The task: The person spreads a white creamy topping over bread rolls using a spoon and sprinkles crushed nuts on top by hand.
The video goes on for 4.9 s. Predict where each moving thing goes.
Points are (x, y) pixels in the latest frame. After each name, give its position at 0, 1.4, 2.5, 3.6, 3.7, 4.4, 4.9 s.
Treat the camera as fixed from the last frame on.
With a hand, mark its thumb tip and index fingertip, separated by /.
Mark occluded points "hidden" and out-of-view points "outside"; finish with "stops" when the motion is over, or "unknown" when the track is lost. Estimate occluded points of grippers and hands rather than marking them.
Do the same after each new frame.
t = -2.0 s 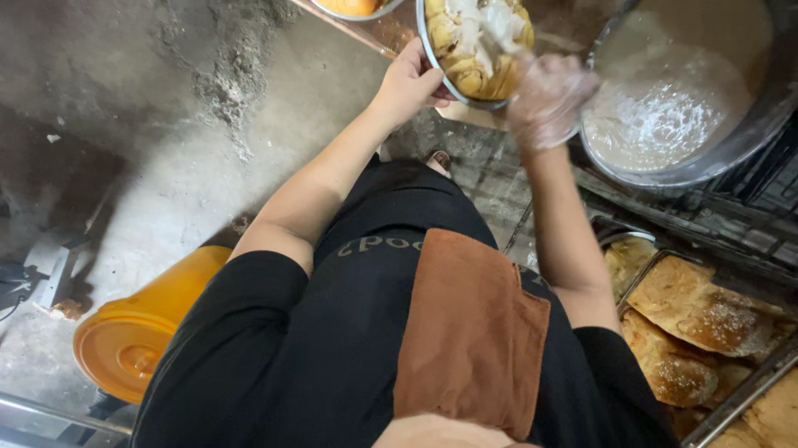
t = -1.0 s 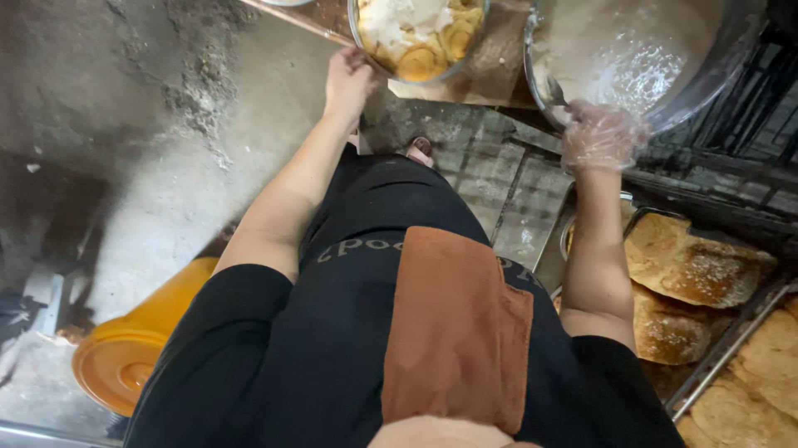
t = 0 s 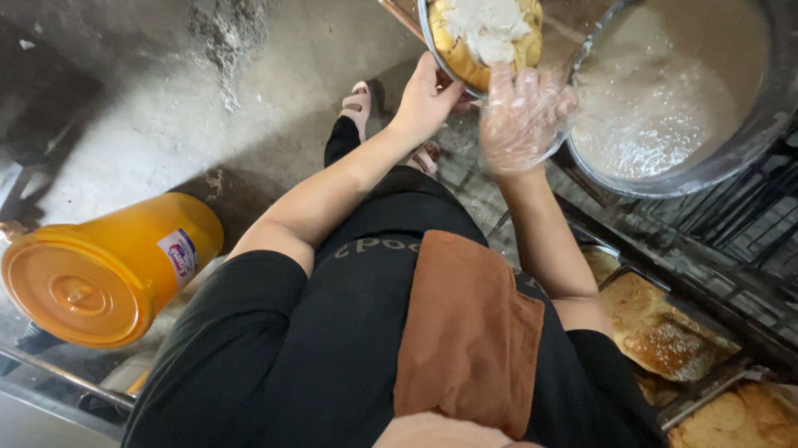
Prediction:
metal spoon: (496, 59) (575, 115) (516, 77) (550, 63) (523, 41) (489, 51) (474, 90)
left hand: (458, 82)/(453, 67) (419, 66)/(419, 50) (448, 76)/(450, 57) (448, 71)/(447, 53) (451, 70)/(449, 51) (436, 62)/(436, 43) (426, 56)/(425, 41)
right hand: (509, 89)/(510, 70) (590, 128)/(588, 125) (539, 100)/(526, 84) (564, 90)/(561, 78) (539, 61)/(538, 51) (519, 59)/(509, 50) (513, 103)/(502, 100)

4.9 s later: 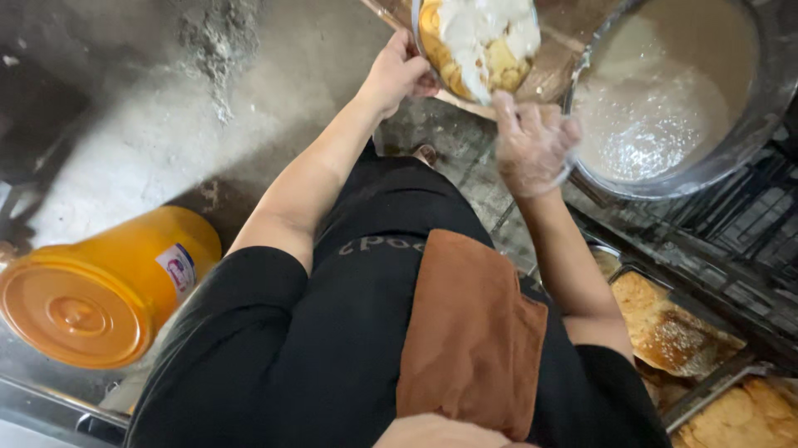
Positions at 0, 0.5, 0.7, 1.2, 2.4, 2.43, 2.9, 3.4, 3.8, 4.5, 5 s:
round metal pan of bread rolls: (478, 37) (486, 64) (491, 54) (492, 45) (490, 44) (489, 42) (478, 39) (471, 36) (486, 45) (468, 54) (462, 43)
metal spoon: (484, 91) (505, 126) (626, 103) (554, 63) (503, 110) (503, 112) (602, 105) (484, 73) (500, 80) (457, 96) (447, 93)
left hand: (432, 58)/(430, 44) (428, 59)/(428, 46) (424, 66)/(427, 38) (457, 86)/(459, 67) (456, 80)/(458, 59) (456, 80)/(459, 59) (414, 75)/(417, 54) (426, 84)/(429, 63) (451, 97)/(454, 79) (433, 92)/(435, 74) (436, 86)/(438, 72)
right hand: (522, 102)/(511, 100) (543, 143)/(535, 131) (611, 124)/(617, 119) (574, 83)/(564, 77) (525, 130)/(519, 123) (526, 131)/(520, 125) (601, 127)/(598, 116) (514, 85)/(514, 84) (525, 94)/(524, 93) (504, 94)/(502, 86) (496, 91)/(487, 78)

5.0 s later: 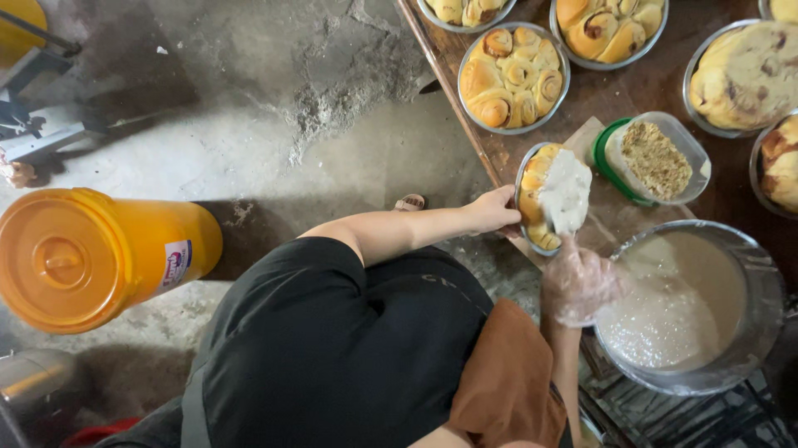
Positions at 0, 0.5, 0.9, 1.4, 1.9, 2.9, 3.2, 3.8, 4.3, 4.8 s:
round metal pan of bread rolls: (552, 197) (547, 184) (546, 198) (544, 198) (554, 201) (580, 154) (597, 145) (632, 174) (638, 171) (638, 168)
metal spoon: (565, 234) (594, 238) (600, 266) (599, 248) (676, 329) (702, 432) (702, 432) (702, 432) (702, 432) hidden
left hand: (519, 216)/(523, 206) (513, 195)/(520, 186) (498, 197)/(507, 184) (492, 222)/(499, 213) (511, 207)/(514, 195) (501, 165)/(523, 147) (512, 150)/(540, 132) (552, 172)/(584, 157) (559, 173)/(584, 159) (560, 177)/(577, 162)
right hand: (573, 244)/(572, 232) (581, 260)/(585, 238) (571, 276)/(569, 263) (570, 250)/(569, 237) (621, 330)/(623, 316) (664, 204)/(666, 207) (658, 209)/(668, 203) (726, 213)/(735, 202) (701, 196)/(693, 186) (719, 166)/(712, 149)

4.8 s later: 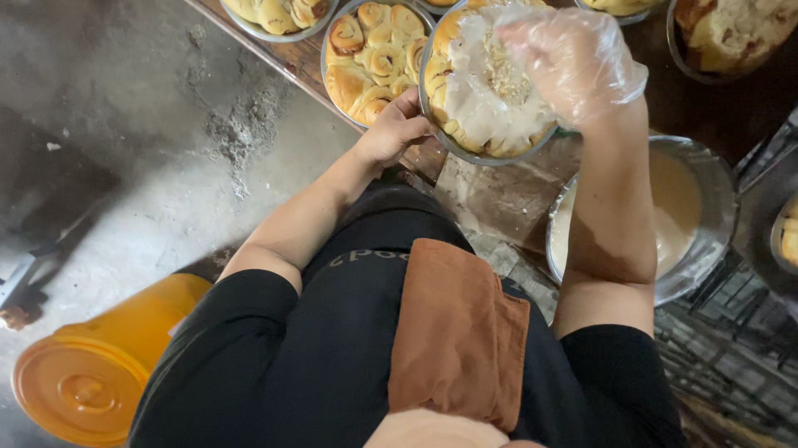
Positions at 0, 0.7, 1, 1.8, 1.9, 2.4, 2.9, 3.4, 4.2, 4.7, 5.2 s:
round metal pan of bread rolls: (493, 82) (501, 69) (475, 52) (379, 19) (362, 19) outside outside outside outside hidden hidden
round metal pan of bread rolls: hidden hidden hidden hidden hidden outside outside outside (556, 160) (538, 105) (479, 104)
left hand: (432, 125)/(441, 103) (439, 128)/(447, 98) (423, 124)/(426, 94) (352, 117)/(342, 82) (338, 117)/(324, 77) (247, 2)/outside outside outside outside outside (421, 64)/(423, 72)
right hand: (523, 47)/(508, 35) (541, 41)/(527, 21) (514, 26)/(501, 18) outside outside outside outside outside (545, 177)/(547, 169) (521, 196)/(538, 188) (474, 177)/(489, 173)

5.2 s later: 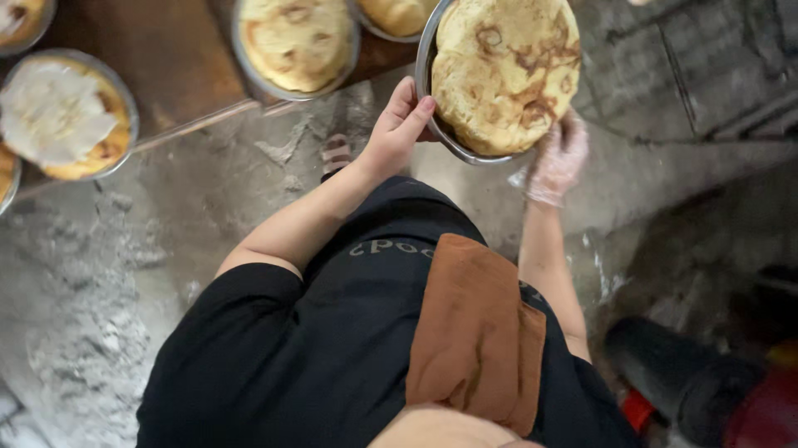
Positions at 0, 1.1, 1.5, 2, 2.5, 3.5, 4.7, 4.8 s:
metal spoon: hidden hidden hidden outside outside (736, 23) (600, 46) (600, 57)
round metal pan of bread rolls: (499, 72) (525, 150) (569, 119) (599, 40) (588, 53) (542, 81) (560, 71) (562, 71)
left hand: (427, 100)/(434, 103) (462, 142)/(456, 146) (510, 141)/(517, 125) (550, 68)/(553, 61) (534, 109)/(533, 106) (546, 122)/(540, 117) (551, 133)/(549, 120) (550, 128)/(549, 117)
right hand: (555, 123)/(563, 106) (561, 179)/(574, 175) (545, 187)/(555, 159) (581, 96)/(593, 52) outside (755, 36)/(748, 37) (617, 56)/(602, 50) (629, 76)/(610, 70)

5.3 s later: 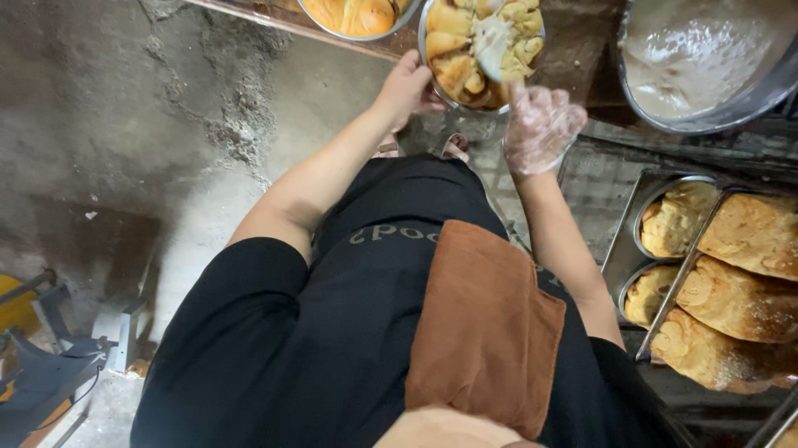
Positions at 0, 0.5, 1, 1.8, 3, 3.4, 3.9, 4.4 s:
metal spoon: (497, 67) (584, 57) (499, 64) (436, 60) (554, 63) (560, 61) (470, 49) (477, 47)
round metal pan of bread rolls: (481, 47) (449, 51) (439, 49) (434, 58) (417, 61) (423, 45) (443, 36) (444, 38)
left hand: (432, 69)/(437, 61) (404, 91)/(405, 84) (414, 102)/(412, 91) (386, 77)/(388, 67) (358, 68)/(359, 63) (401, 97)/(401, 87) (417, 76)/(416, 60) (420, 72)/(421, 58)
right hand: (521, 103)/(511, 91) (584, 85)/(596, 69) (524, 86)/(519, 79) (477, 77)/(464, 76) (566, 79)/(586, 67) (577, 80)/(565, 76) (493, 58)/(490, 55) (519, 67)/(501, 63)

